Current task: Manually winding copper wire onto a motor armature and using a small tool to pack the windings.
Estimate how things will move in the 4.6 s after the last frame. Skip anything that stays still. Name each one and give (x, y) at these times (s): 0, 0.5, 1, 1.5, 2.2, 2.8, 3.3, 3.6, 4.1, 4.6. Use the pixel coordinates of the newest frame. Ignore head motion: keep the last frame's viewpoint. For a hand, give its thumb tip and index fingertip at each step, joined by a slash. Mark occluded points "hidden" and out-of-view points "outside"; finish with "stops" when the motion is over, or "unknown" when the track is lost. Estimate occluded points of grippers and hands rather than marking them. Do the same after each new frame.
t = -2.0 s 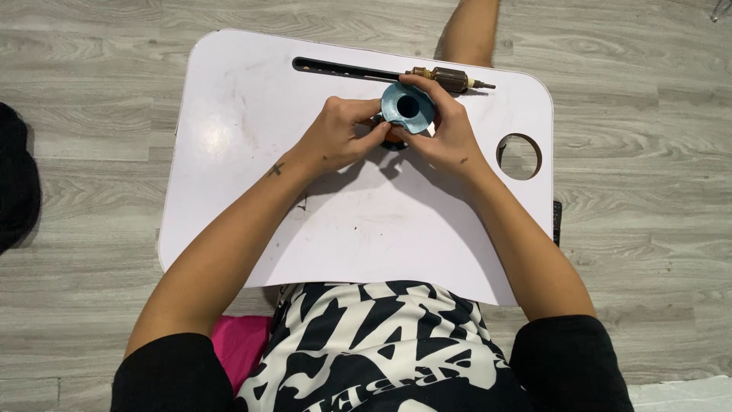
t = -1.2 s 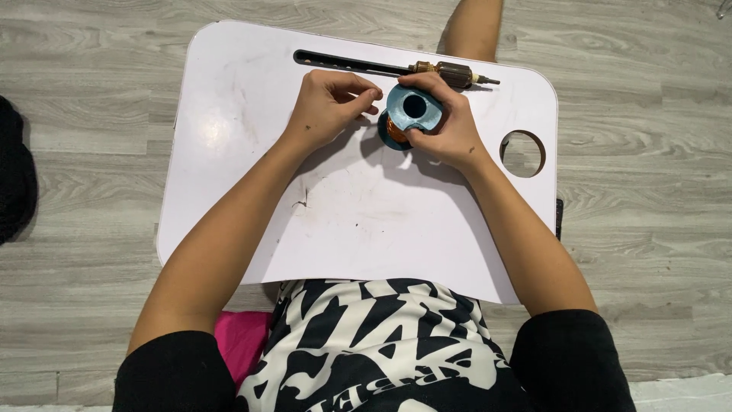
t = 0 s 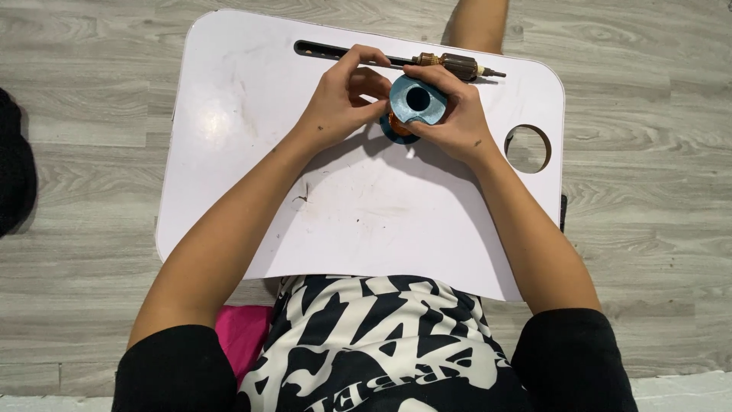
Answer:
left hand: (391, 108)/(389, 64) (392, 98)/(385, 57) (392, 99)/(374, 51) (380, 96)/(359, 49) (345, 80)/(330, 33) (376, 112)/(359, 33) (377, 98)/(361, 35) (368, 96)/(358, 35) (381, 102)/(373, 43) (375, 105)/(374, 57)

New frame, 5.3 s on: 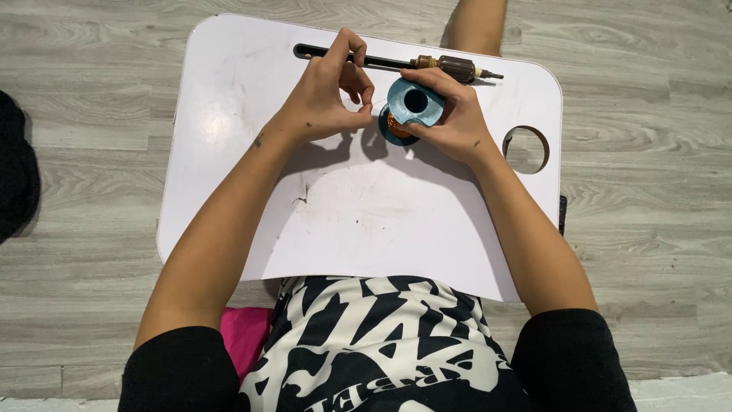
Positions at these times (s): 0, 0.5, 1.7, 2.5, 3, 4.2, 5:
left hand: (367, 110)/(360, 62) (345, 109)/(340, 54) (366, 103)/(376, 61) (372, 101)/(378, 56) (366, 104)/(377, 55) (376, 100)/(377, 53) (369, 109)/(373, 55)

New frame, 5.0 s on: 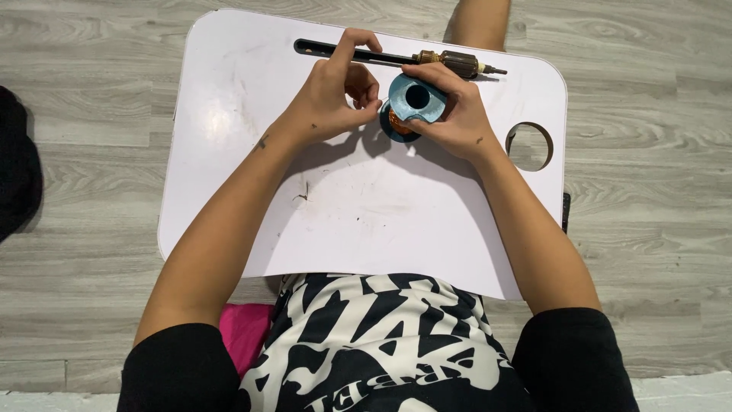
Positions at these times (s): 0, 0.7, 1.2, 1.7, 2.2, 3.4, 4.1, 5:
left hand: (373, 106)/(377, 51) (375, 99)/(371, 43) (376, 95)/(369, 43) (379, 95)/(371, 51) (374, 93)/(361, 61) (348, 79)/(338, 47) (381, 99)/(383, 66) (377, 93)/(382, 56)

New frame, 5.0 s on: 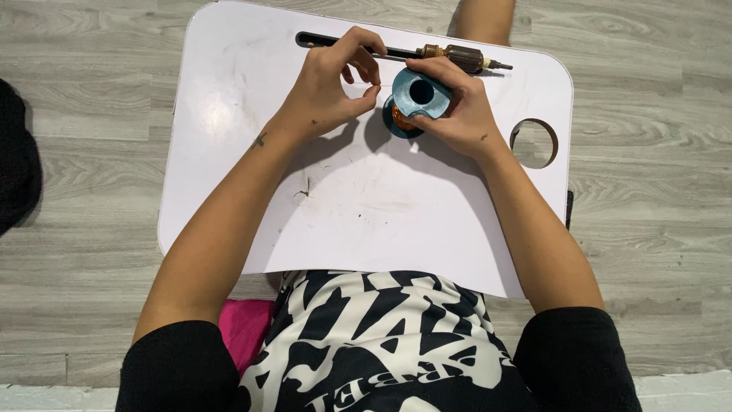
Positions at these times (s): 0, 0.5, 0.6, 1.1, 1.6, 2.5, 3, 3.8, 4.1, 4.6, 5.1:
left hand: (376, 90)/(382, 53) (380, 96)/(392, 53) (381, 98)/(395, 54) (377, 90)/(387, 46) (376, 95)/(383, 45) (370, 96)/(378, 50) (358, 89)/(361, 42) (337, 82)/(341, 31) (360, 87)/(366, 42) (379, 88)/(381, 52) (367, 102)/(373, 64)

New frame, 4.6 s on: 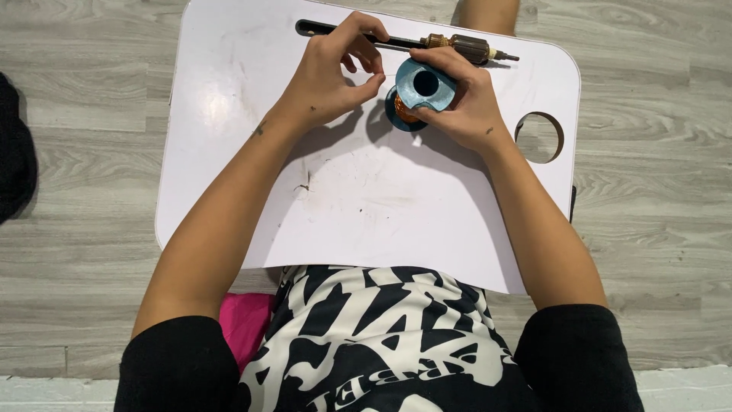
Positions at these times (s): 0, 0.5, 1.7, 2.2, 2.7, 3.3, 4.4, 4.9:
left hand: (381, 76)/(384, 37) (369, 90)/(376, 50) (381, 62)/(381, 55) (382, 75)/(377, 50) (364, 80)/(361, 44) (352, 73)/(351, 40) (363, 63)/(356, 63) (373, 88)/(369, 67)

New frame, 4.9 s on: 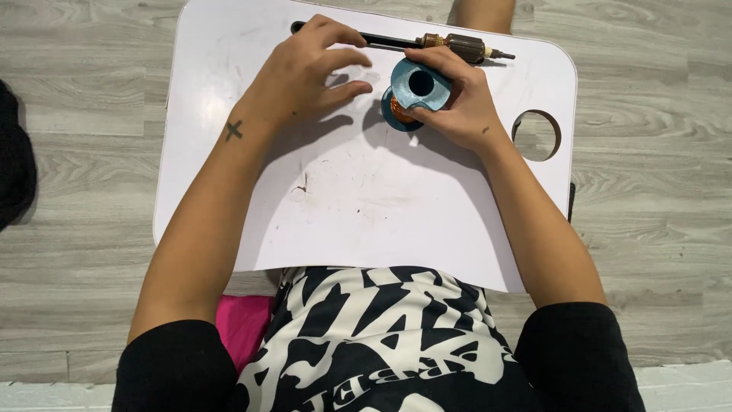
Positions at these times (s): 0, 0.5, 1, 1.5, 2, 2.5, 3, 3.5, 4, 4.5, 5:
blue spool of copper wire: (416, 93) (415, 92) (418, 96) (416, 96) (460, 107) (468, 103) (468, 103) (469, 106) (472, 104) (487, 95) (521, 85)
left hand: (369, 88)/(364, 67) (340, 42)/(340, 45) (368, 82)/(368, 81) (354, 74)/(349, 81) (328, 73)/(321, 82) (307, 78)/(297, 81) (426, 71)/(458, 42) (441, 59)/(418, 75) (360, 67)/(320, 99) (326, 101)/(292, 135) (209, 81)/(185, 120)
right hand: (408, 116)/(405, 55) (405, 115)/(402, 56) (419, 120)/(398, 60) (398, 120)/(428, 109) (464, 93)/(476, 106) (456, 112)/(478, 105) (460, 114)/(477, 107) (470, 124)/(482, 118) (483, 136)/(495, 119) (467, 112)/(506, 95) (500, 102)/(533, 92)

